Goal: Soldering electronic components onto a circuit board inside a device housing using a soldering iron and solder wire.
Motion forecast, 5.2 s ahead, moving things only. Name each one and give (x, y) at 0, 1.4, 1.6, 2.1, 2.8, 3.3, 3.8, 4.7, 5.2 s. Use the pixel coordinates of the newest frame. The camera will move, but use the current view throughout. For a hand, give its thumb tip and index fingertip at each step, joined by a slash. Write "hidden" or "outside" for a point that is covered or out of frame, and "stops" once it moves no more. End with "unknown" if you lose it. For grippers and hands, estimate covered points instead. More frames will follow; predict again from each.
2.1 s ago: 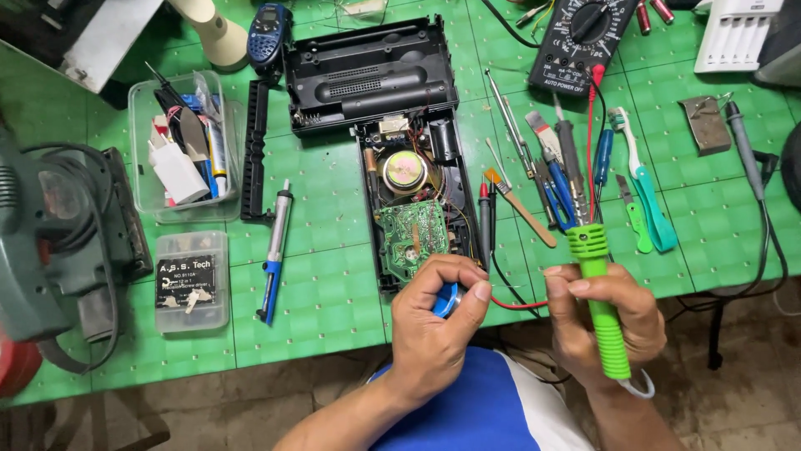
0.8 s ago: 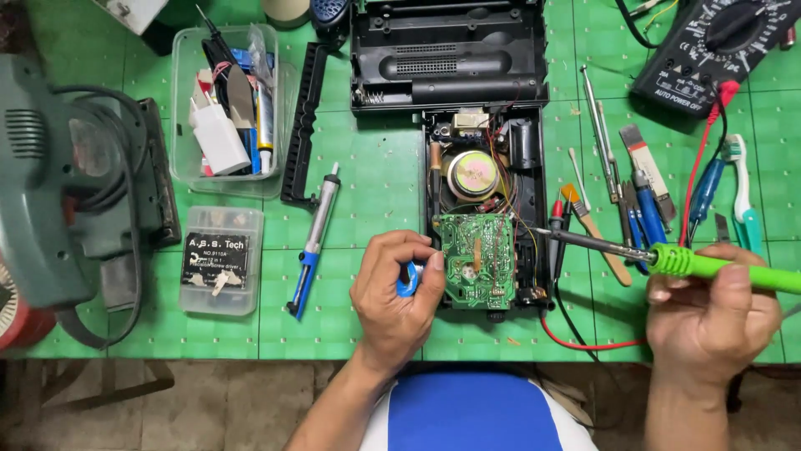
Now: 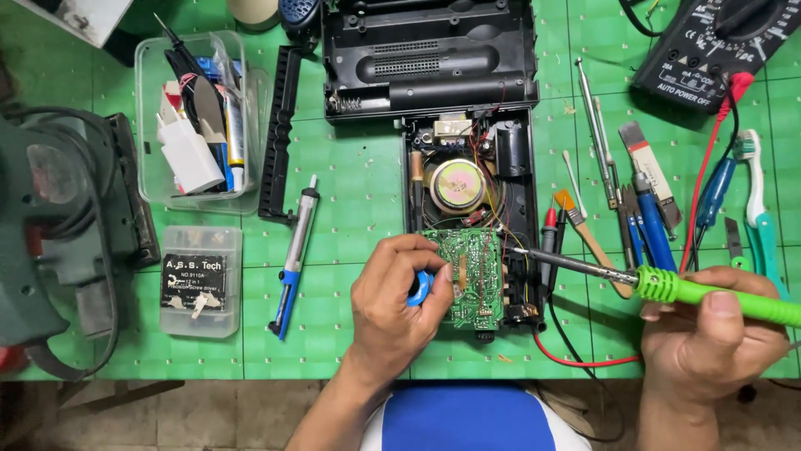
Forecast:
green-handled soldering iron: (660, 284) (636, 304) (633, 304) (627, 303) (625, 300) (624, 300) (625, 300) (677, 285) (679, 279)
blue spool of solder wire: (419, 288) (428, 288) (430, 289) (433, 291) (435, 290) (436, 290) (435, 290) (348, 326) (336, 325)
left hand: (446, 266)/(438, 264) (461, 270)/(451, 270) (461, 269)/(454, 269) (465, 269)/(456, 272) (467, 268)/(458, 271) (467, 268)/(458, 271) (467, 268)/(458, 271) (372, 301)/(372, 305) (355, 303)/(355, 303)
right hand: (711, 295)/(694, 282) (700, 321)/(690, 306) (697, 320)/(686, 308) (691, 319)/(680, 304) (686, 315)/(676, 301) (686, 318)/(678, 302) (684, 315)/(676, 299) (744, 296)/(718, 286) (740, 292)/(716, 285)

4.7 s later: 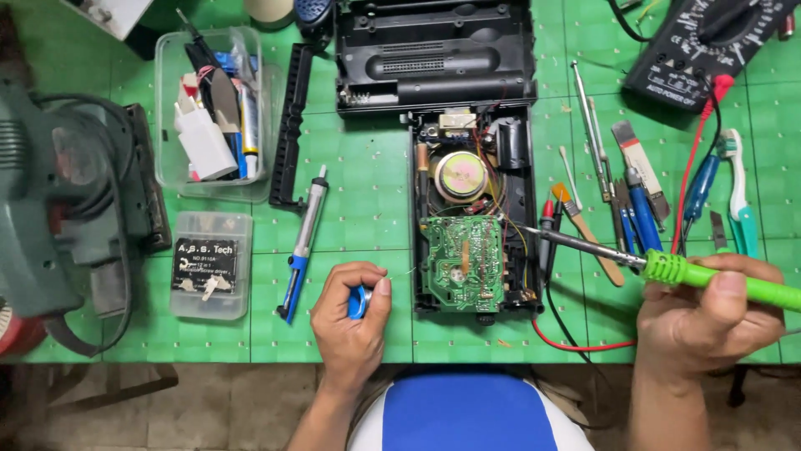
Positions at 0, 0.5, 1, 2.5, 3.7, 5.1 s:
green-handled soldering iron: (667, 268) (669, 262) (668, 259) (657, 258) (662, 264) (649, 268)
blue spool of solder wire: (358, 302) (346, 303) (343, 302) (354, 299) (355, 305) (427, 256)
left hand: (382, 279)/(381, 284) (365, 281)/(364, 283) (357, 282)/(371, 289) (368, 283)/(373, 283) (373, 286)/(375, 290) (447, 233)/(442, 235)
right hand: (728, 275)/(705, 269) (725, 270)/(703, 268) (718, 267)/(702, 266) (713, 266)/(700, 264) (717, 273)/(700, 268) (701, 279)/(689, 271)

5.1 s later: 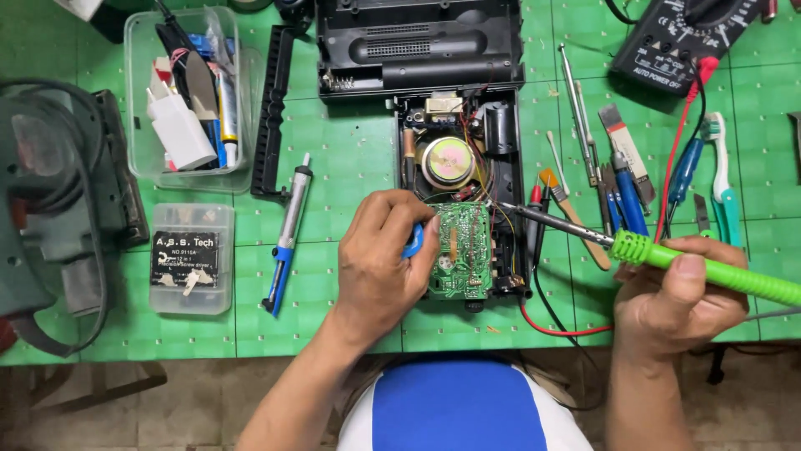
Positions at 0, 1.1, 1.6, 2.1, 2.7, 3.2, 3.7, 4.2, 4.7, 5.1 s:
green-handled soldering iron: (635, 248) (625, 247) (631, 245) (624, 246) (627, 246) (619, 244) (628, 248) (640, 244) (628, 239) (630, 239)
blue spool of solder wire: (413, 241) (435, 235) (442, 229) (436, 233) (427, 233) (395, 256) (380, 270) (418, 262) (433, 237) (433, 236)
left hand: (433, 216)/(428, 219) (452, 214)/(448, 218) (465, 222)/(455, 227) (455, 224)/(450, 228) (450, 215)/(444, 217) (412, 229)/(410, 236) (402, 248)/(397, 251) (447, 238)/(445, 241) (457, 217)/(454, 225) (459, 218)/(459, 225)
right hand: (685, 257)/(673, 250) (672, 250)/(659, 244) (681, 250)/(665, 244) (674, 252)/(659, 244) (677, 251)/(662, 243) (669, 247)/(660, 242) (681, 253)/(671, 247) (695, 244)/(672, 239) (679, 240)/(664, 237) (681, 240)/(664, 237)

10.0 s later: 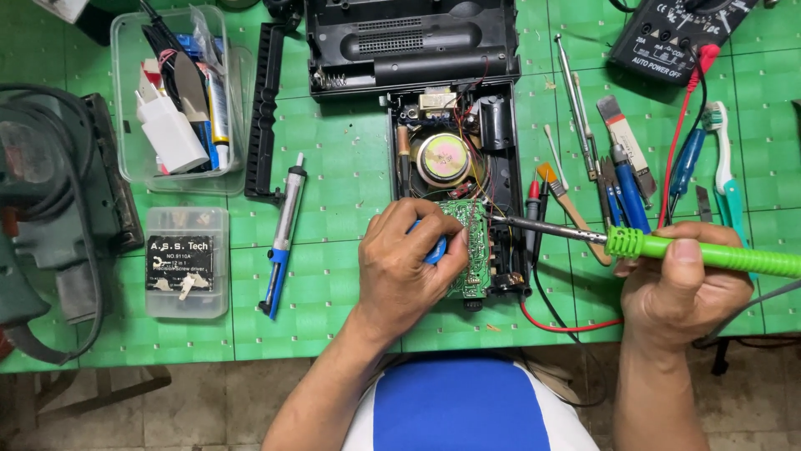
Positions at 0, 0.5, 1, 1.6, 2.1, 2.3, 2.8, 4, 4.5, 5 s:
blue spool of solder wire: (433, 246) (428, 247) (422, 262) (428, 267) (431, 266) (431, 266) (431, 266) (425, 259) stops
left hand: (457, 226)/(455, 233) (453, 227)/(452, 234) (452, 242)/(448, 245) (454, 246)/(451, 249) (457, 246)/(452, 251) (457, 246)/(452, 251) (457, 246)/(451, 251) (449, 237)/(446, 240) stops
right hand: (678, 242)/(661, 238) (688, 245)/(671, 241) (694, 246)/(673, 242) (683, 247)/(663, 245) (677, 245)/(660, 243) stops

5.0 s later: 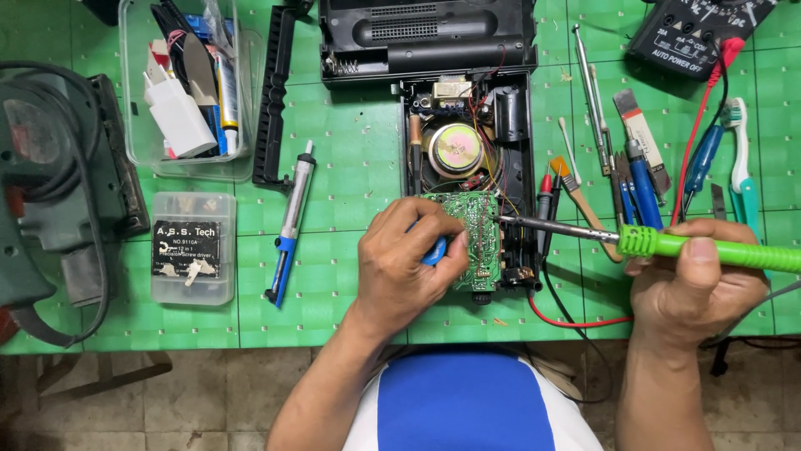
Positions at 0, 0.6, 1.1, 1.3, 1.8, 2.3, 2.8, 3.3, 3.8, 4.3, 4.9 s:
green-handled soldering iron: (640, 242) (649, 240) (641, 240) (638, 239) (635, 238) (641, 239) (650, 241) (665, 260) (656, 262) stops
blue spool of solder wire: (433, 251) (405, 268) (430, 247) (431, 247) (434, 247) (432, 247) (407, 259) (422, 314) (440, 303) stops
left hand: (460, 230)/(457, 233) (431, 246)/(429, 244) (457, 228)/(455, 230) (459, 227)/(455, 229) (461, 227)/(457, 231) (458, 227)/(456, 231) (436, 237)/(433, 237) (456, 297)/(452, 298) (470, 285)/(467, 290) stops
right hand: (694, 241)/(675, 236) (701, 240)/(681, 240) (693, 239)/(672, 235) (691, 237)/(671, 233) (687, 235)/(667, 233) (693, 239)/(673, 236) (707, 242)/(684, 240) (723, 259)/(698, 257) (713, 255)/(683, 254) (705, 253)/(677, 253) (711, 258)/(683, 258)

